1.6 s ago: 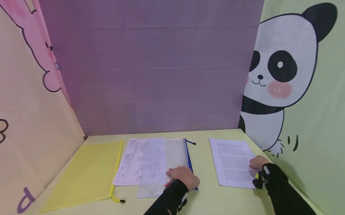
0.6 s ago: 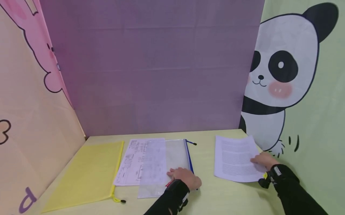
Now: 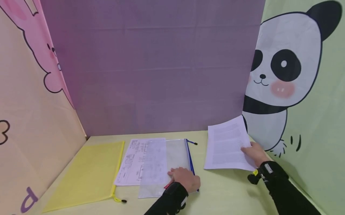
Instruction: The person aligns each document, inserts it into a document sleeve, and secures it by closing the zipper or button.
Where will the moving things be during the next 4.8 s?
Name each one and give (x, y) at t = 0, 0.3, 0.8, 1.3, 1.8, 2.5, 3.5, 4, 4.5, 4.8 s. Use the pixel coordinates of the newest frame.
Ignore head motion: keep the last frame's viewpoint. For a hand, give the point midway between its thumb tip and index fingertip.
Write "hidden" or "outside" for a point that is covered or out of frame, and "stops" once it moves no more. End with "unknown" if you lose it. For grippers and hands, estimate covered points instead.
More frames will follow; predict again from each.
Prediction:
white printed text document: (229, 145) (223, 142) (216, 146) (212, 152) (212, 157) (213, 160) (208, 160) (202, 161) stops
right hand: (246, 146) (241, 146) (232, 148) (227, 151) (227, 156) (227, 158) (219, 157) (213, 159) (217, 159) (218, 159)

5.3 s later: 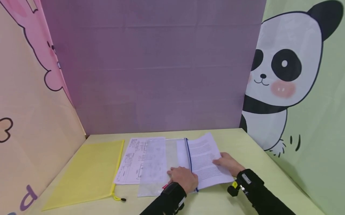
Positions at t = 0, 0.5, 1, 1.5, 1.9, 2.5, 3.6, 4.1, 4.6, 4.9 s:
white printed text document: (202, 162) (195, 162) (194, 162) (192, 162) (188, 163) (183, 163) (177, 164) (176, 164) (176, 164) (172, 164)
right hand: (214, 160) (207, 159) (209, 163) (212, 166) (209, 166) (204, 167) (200, 169) (200, 171) (200, 172) (196, 172)

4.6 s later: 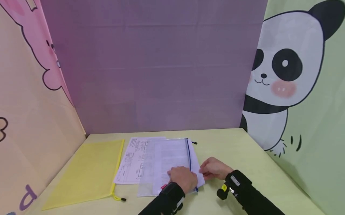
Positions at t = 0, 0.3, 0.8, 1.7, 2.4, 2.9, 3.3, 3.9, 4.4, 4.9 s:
white printed text document: (176, 164) (172, 164) (168, 165) (166, 165) (167, 165) (168, 165) (173, 165) (183, 163) stops
clear document sleeve with blue zipper: (167, 165) (166, 165) (166, 165) (166, 165) (166, 165) (168, 165) (174, 166) (184, 164) stops
left hand: (188, 174) (189, 174) (190, 175) (191, 176) (190, 175) (190, 181) (191, 186) (186, 185) stops
right hand: (200, 171) (196, 172) (193, 172) (192, 172) unknown

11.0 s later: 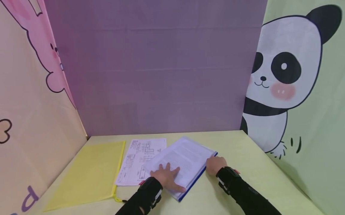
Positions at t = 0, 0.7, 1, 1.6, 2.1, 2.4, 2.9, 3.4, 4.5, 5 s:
right hand: (212, 167) (211, 168) (209, 170) (208, 171) (208, 173) (207, 173) (206, 175) (204, 176) (201, 181) (198, 184)

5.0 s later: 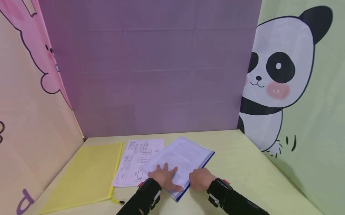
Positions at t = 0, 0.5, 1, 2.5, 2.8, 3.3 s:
white printed text document: (177, 165) (177, 165) (177, 165) (171, 163) stops
clear document sleeve with blue zipper: (178, 165) (178, 165) (178, 166) (172, 164) stops
right hand: (196, 183) (194, 186) (193, 188) (197, 179) (200, 175) (201, 173)

